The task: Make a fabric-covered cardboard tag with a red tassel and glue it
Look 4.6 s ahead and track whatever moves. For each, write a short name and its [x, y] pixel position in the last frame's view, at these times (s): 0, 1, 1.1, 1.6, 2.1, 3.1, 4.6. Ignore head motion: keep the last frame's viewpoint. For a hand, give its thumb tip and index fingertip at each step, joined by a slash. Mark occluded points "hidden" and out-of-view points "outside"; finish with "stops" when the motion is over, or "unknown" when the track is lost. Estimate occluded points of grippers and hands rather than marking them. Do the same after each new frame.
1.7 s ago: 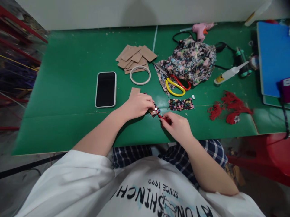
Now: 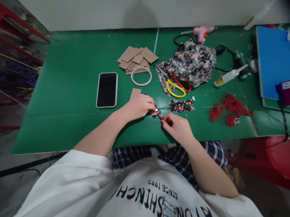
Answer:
left hand: [153, 107]/[155, 112] [152, 107]/[154, 112] [152, 106]/[154, 112] [152, 106]/[155, 112] [152, 107]/[155, 111] [152, 109]/[154, 113] [148, 115]/[161, 102]
right hand: [164, 121]/[164, 123] [164, 118]/[164, 119] [162, 119]/[163, 118] [162, 120]/[163, 120] [162, 121]/[163, 121] [160, 122]/[164, 122] [163, 113]/[157, 113]

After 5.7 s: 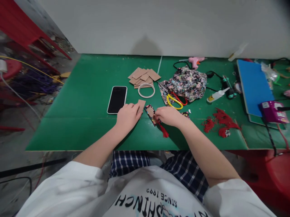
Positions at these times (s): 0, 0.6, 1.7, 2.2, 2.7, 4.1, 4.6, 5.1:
white tape roll: [146, 90] [146, 90] [159, 95] [159, 98] [160, 99] [150, 100] [151, 102] [149, 99]
brown cardboard rectangle: [141, 106] [141, 106] hidden [145, 101] stops
left hand: [142, 111]/[139, 108] [139, 112]/[140, 96] [153, 102]/[155, 103] [156, 108]/[158, 108] [155, 109]/[158, 109] [156, 108]/[158, 105] stops
right hand: [159, 115]/[157, 118] [165, 113]/[160, 116] [170, 101]/[171, 89] [166, 102]/[167, 97] [166, 104]/[167, 97] [161, 105]/[159, 103] [161, 106]/[160, 107] [160, 108]/[159, 109]

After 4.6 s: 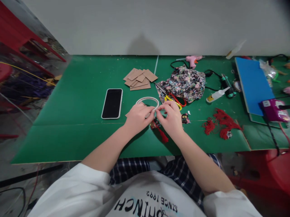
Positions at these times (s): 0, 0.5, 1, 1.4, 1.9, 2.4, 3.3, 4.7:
white tape roll: [147, 106] [145, 104] [144, 104] [142, 101] [131, 101] [132, 103] stops
small white tape strip: hidden hidden hidden hidden [157, 105] [157, 115] [153, 98] hidden
left hand: [155, 111]/[156, 109] [155, 112]/[155, 109] [154, 114]/[154, 112] [152, 111]/[153, 109] [148, 105]/[147, 105] [156, 118]/[154, 122] [153, 128]/[150, 119] [142, 143]/[139, 144]
right hand: [159, 110]/[158, 111] [158, 112]/[157, 113] [156, 112]/[157, 115] [157, 109]/[158, 111] [170, 99]/[156, 103] [168, 105]/[163, 100] [159, 104]/[155, 99] [160, 124]/[160, 117]

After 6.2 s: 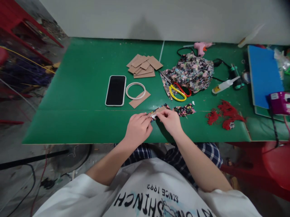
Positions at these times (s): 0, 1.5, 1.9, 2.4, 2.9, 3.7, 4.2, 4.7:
left hand: [150, 122]/[153, 120] [150, 124]/[154, 117] [152, 122]/[156, 115] [152, 122]/[155, 115] [152, 121]/[156, 114] [151, 123]/[155, 116] stops
right hand: [157, 113]/[159, 118] [157, 113]/[161, 115] [159, 113]/[157, 114] [157, 113]/[158, 114] [159, 112]/[159, 111] [159, 111]/[157, 112] [158, 113]/[158, 114] [158, 111]/[159, 111]

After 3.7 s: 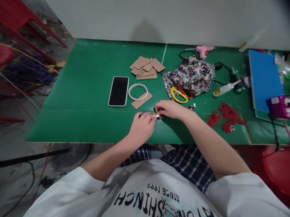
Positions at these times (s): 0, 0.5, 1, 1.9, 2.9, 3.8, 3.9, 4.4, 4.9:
left hand: [152, 124]/[157, 117] [153, 124]/[156, 119] [153, 124]/[157, 119] [148, 125]/[152, 118] stops
right hand: [160, 112]/[159, 113] [159, 114]/[159, 116] [159, 113]/[161, 113] [158, 116]/[157, 117] [155, 118]/[157, 120] [155, 117]/[156, 120] [155, 117]/[156, 119] [161, 113]/[161, 114] [178, 102]/[176, 102]

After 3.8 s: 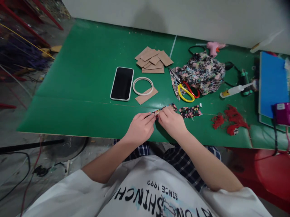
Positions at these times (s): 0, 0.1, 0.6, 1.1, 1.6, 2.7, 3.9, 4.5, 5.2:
fabric-covered cardboard tag with red tassel: [159, 112] [159, 112] [161, 112] [166, 111] [169, 110] [161, 111] [159, 111] stops
left hand: [153, 124]/[158, 119] [153, 124]/[158, 119] [152, 124]/[157, 119] [156, 119]/[159, 117] [160, 120]/[163, 113] [156, 116]/[161, 112] [157, 117]/[160, 111] [156, 114]/[159, 110] [152, 115]/[158, 113]
right hand: [160, 115]/[161, 117] [160, 114]/[161, 116] [166, 111]/[166, 111] [185, 100]/[183, 100] [193, 103]/[185, 96] [167, 113]/[162, 114] [161, 111]/[160, 113] stops

